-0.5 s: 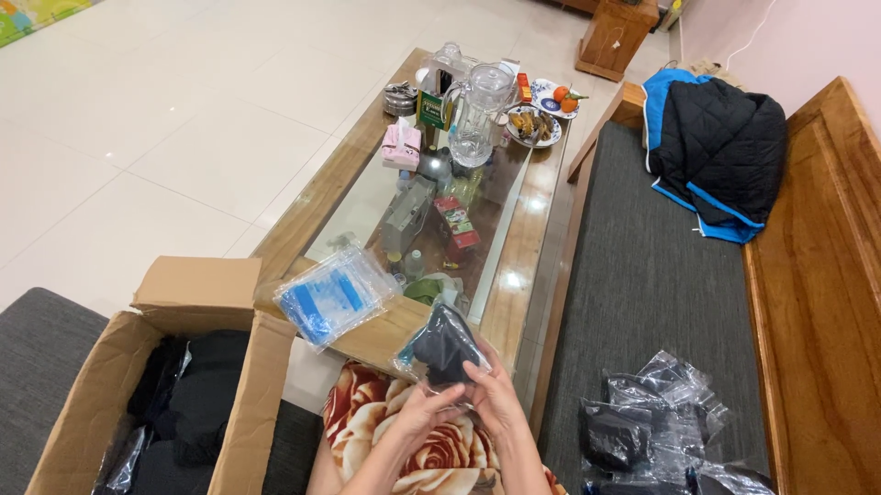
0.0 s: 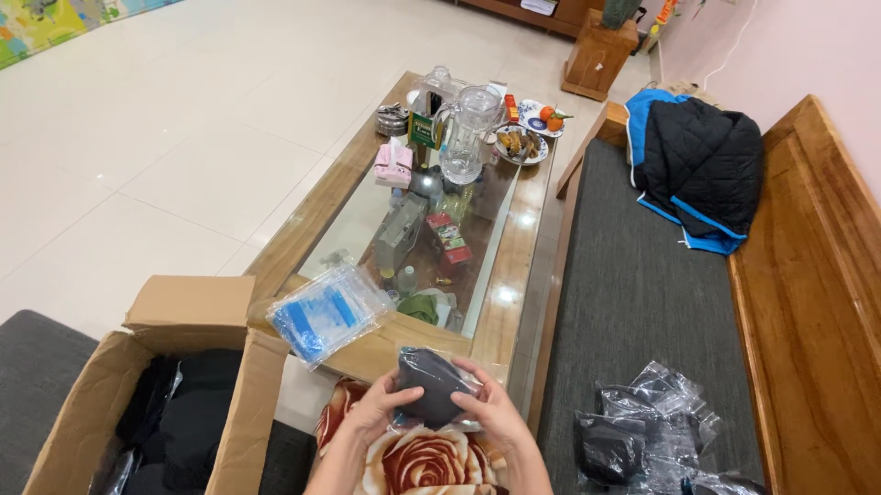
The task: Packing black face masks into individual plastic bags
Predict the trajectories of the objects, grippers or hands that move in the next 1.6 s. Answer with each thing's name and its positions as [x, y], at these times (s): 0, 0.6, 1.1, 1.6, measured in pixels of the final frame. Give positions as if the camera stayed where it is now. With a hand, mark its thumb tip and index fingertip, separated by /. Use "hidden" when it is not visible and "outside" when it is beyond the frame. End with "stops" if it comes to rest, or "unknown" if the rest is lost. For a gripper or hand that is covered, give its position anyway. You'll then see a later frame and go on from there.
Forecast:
black face mask in clear plastic bag: [435, 386] [430, 376] [447, 375] [447, 368]
left hand: [417, 392]/[417, 366] [417, 386]/[422, 371] [427, 383]/[429, 346] [420, 374]/[421, 353]

